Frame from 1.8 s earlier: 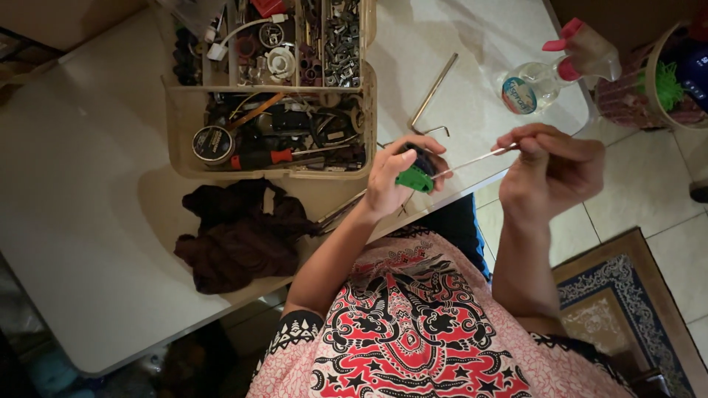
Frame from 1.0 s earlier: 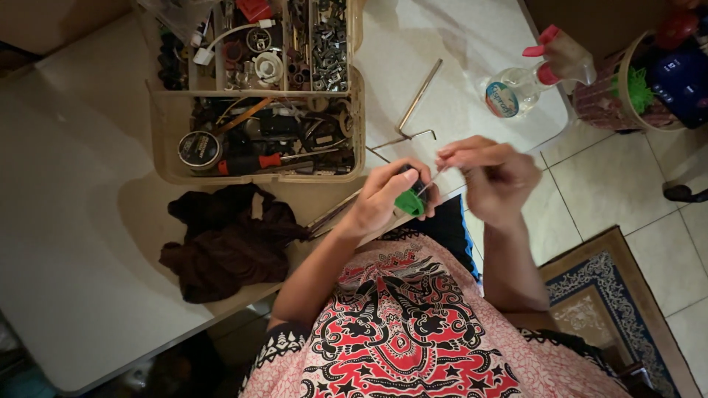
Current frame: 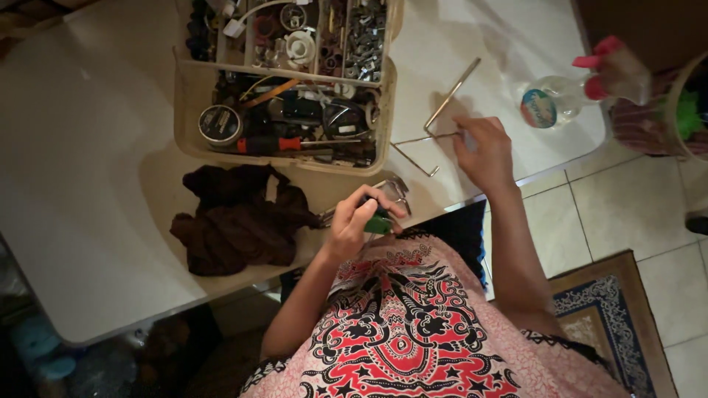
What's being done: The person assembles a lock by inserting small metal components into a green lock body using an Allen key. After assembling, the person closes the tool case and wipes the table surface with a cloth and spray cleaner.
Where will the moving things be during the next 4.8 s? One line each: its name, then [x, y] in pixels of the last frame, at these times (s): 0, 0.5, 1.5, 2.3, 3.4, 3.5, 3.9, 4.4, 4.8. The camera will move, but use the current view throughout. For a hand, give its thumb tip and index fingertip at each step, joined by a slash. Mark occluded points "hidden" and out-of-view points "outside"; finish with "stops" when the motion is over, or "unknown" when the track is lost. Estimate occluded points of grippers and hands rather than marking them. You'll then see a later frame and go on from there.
green and black hex key holder: [377, 219] [367, 212] [393, 185] [404, 190] [351, 213] [348, 208] [356, 197] [388, 178] [389, 177]
thin metal hex key: [427, 138] [424, 136] [484, 169] [447, 158] hidden hidden hidden hidden hidden
thin metal hex key: [414, 160] [414, 160] [414, 160] [414, 160] [414, 160] [414, 160] [404, 148] [475, 140] [414, 181]
left hand: [371, 199]/[384, 204] [356, 195]/[369, 198] [390, 173]/[420, 165] [402, 171]/[421, 175] [365, 223]/[350, 195] [362, 220]/[349, 195] [370, 211]/[366, 185] [388, 190]/[394, 151] [390, 190]/[400, 155]
right hand: [456, 136]/[457, 119] [454, 148]/[449, 125] [508, 158]/[511, 153] [449, 155]/[490, 126] [419, 170]/[426, 155] [421, 164]/[424, 157] [432, 157]/[433, 149] [559, 154]/[568, 134] [513, 141]/[532, 131]

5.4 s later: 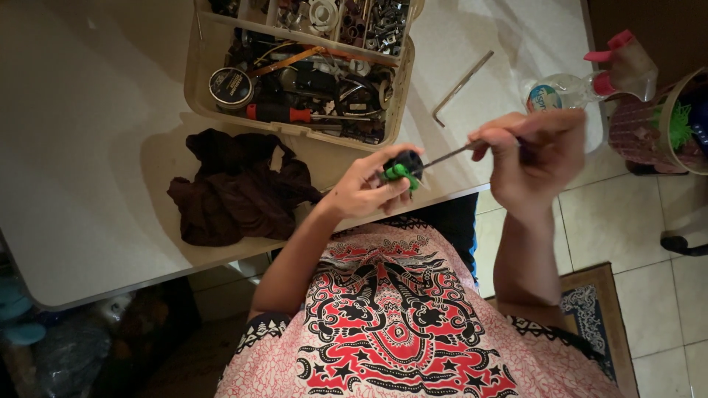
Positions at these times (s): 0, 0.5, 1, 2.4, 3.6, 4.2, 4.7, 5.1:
green and black hex key holder: [403, 169] [397, 159] [392, 173] [421, 161] [383, 133] [336, 137] [349, 153] [381, 166]
medium metal hex key: [462, 84] [462, 84] [462, 84] [533, 130] hidden hidden hidden hidden
long metal hex key: [384, 183] [384, 183] [384, 183] [384, 183] [384, 183] [384, 183] [408, 176] [484, 128]
left hand: [406, 185]/[420, 151] [402, 173]/[410, 141] [394, 186]/[401, 153] [402, 155]/[429, 133] [367, 129]/[385, 106] [321, 137]/[336, 115] [330, 149]/[353, 130] [360, 158]/[386, 135]
right hand: [494, 127]/[521, 127] [407, 168]/[416, 158] [464, 126]/[454, 103] [562, 120]/[594, 97] [391, 161]/[392, 121] [398, 179]/[394, 167] [440, 169]/[434, 164] [547, 113]/[548, 108]

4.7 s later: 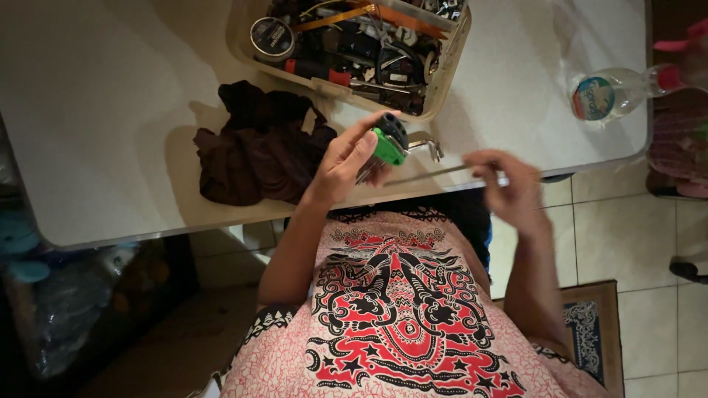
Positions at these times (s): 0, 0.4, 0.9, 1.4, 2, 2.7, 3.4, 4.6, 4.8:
green and black hex key holder: [388, 142] [419, 158] [429, 171] [445, 185] [447, 176] [386, 142] [374, 147] [420, 173] [420, 171]
long metal hex key: [445, 171] [542, 131] [534, 143] [528, 143] [479, 155] hidden hidden hidden hidden
large metal hex key: [415, 147] [415, 147] [415, 147] [415, 147] [415, 147] [415, 147] [423, 156] [541, 98] [555, 98]
left hand: [369, 135]/[394, 117] [399, 147]/[428, 125] [412, 162]/[438, 142] [429, 185]/[454, 159] [431, 173]/[458, 144] [360, 137]/[387, 104] [351, 147]/[372, 114] [404, 165]/[421, 123] [404, 165]/[421, 124]
right hand: [478, 167]/[472, 162] [617, 121]/[617, 116] [604, 120]/[606, 117] [556, 128]/[595, 119] [504, 153]/[533, 122] [447, 151]/[453, 144] [444, 157]/[439, 147] [643, 63]/[618, 65] [669, 65]/[646, 60]

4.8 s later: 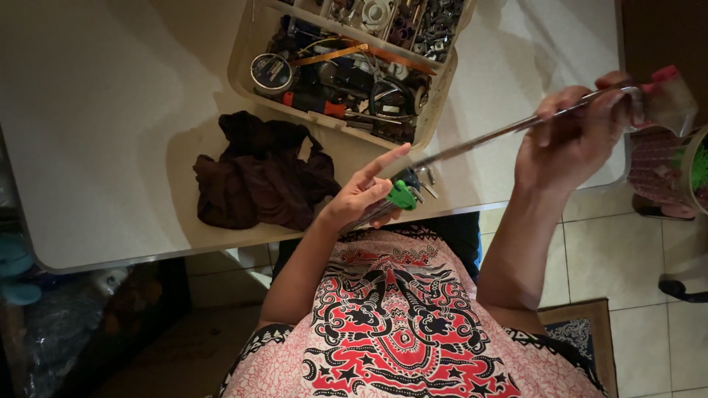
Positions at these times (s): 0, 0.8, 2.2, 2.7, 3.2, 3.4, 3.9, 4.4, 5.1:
green and black hex key holder: [403, 190] [410, 207] [419, 175] [362, 175] [343, 163] [348, 162] [387, 175] [445, 190] [444, 207]
large metal hex key: [520, 125] [504, 136] [416, 197] hidden hidden hidden hidden hidden hidden
large metal hex key: hidden hidden hidden hidden [382, 188] [394, 182] [483, 171] [571, 146] [552, 161]
left hand: [388, 184]/[403, 146] [399, 202]/[415, 158] [404, 184]/[403, 119] [336, 173]/[346, 140] [313, 162]/[321, 131] [318, 157]/[328, 126] [366, 166]/[378, 135] [433, 183]/[456, 148] [436, 199]/[464, 174]
right hand: [619, 97]/[600, 92] [562, 97]/[557, 88] [422, 186]/[433, 148] [407, 157]/[408, 148] [417, 183]/[412, 172] [430, 180]/[423, 170] [537, 147]/[530, 140] [666, 134]/[648, 130] [615, 140]/[611, 132]

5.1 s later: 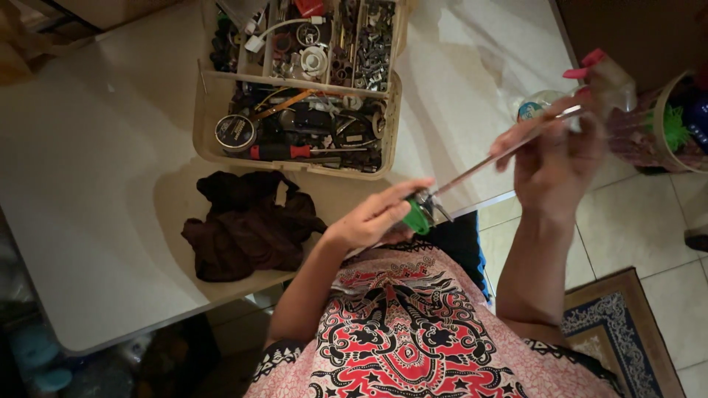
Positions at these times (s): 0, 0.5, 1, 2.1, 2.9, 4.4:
green and black hex key holder: [417, 213] [420, 206] [407, 188] [400, 184] [409, 190] [381, 145]
large metal hex key: [503, 153] [441, 167] [412, 175] hidden hidden hidden
left hand: [408, 207]/[430, 178] [405, 204]/[418, 164] [387, 187]/[391, 139] [382, 180]/[391, 141] [389, 190]/[392, 148] [343, 158]/[353, 143]
right hand: [556, 122]/[552, 115] [457, 152]/[481, 129] [430, 177]/[421, 161] [427, 159]/[416, 167] [413, 185]/[415, 170] [423, 155]/[435, 108]

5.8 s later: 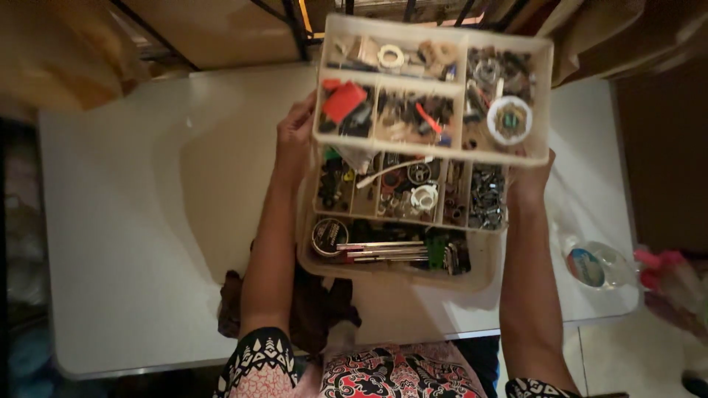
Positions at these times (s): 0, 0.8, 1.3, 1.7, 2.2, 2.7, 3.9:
translucent plastic toolbox: [415, 171] [411, 205] [393, 212] [392, 187] [395, 136] [399, 125] [399, 125]
dark brown cloth: [301, 304] [301, 304] [301, 304] [301, 304] [301, 304] [301, 304] [428, 276]
clear spray bottle with pink trigger: [617, 269] [617, 269] [617, 269] [617, 269] [617, 269] [617, 269] [597, 290]
left hand: [316, 110]/[321, 89] [308, 188]/[310, 181] [318, 251]/[296, 220] [321, 230]/[303, 200] [323, 175]/[292, 157] [326, 167]/[285, 150] [419, 305]/[438, 271]
right hand: [518, 132]/[517, 124] [496, 214]/[504, 196] [505, 264]/[504, 243] [492, 238]/[498, 217] [488, 171]/[493, 162] [475, 165]/[487, 154] [566, 269]/[589, 249]

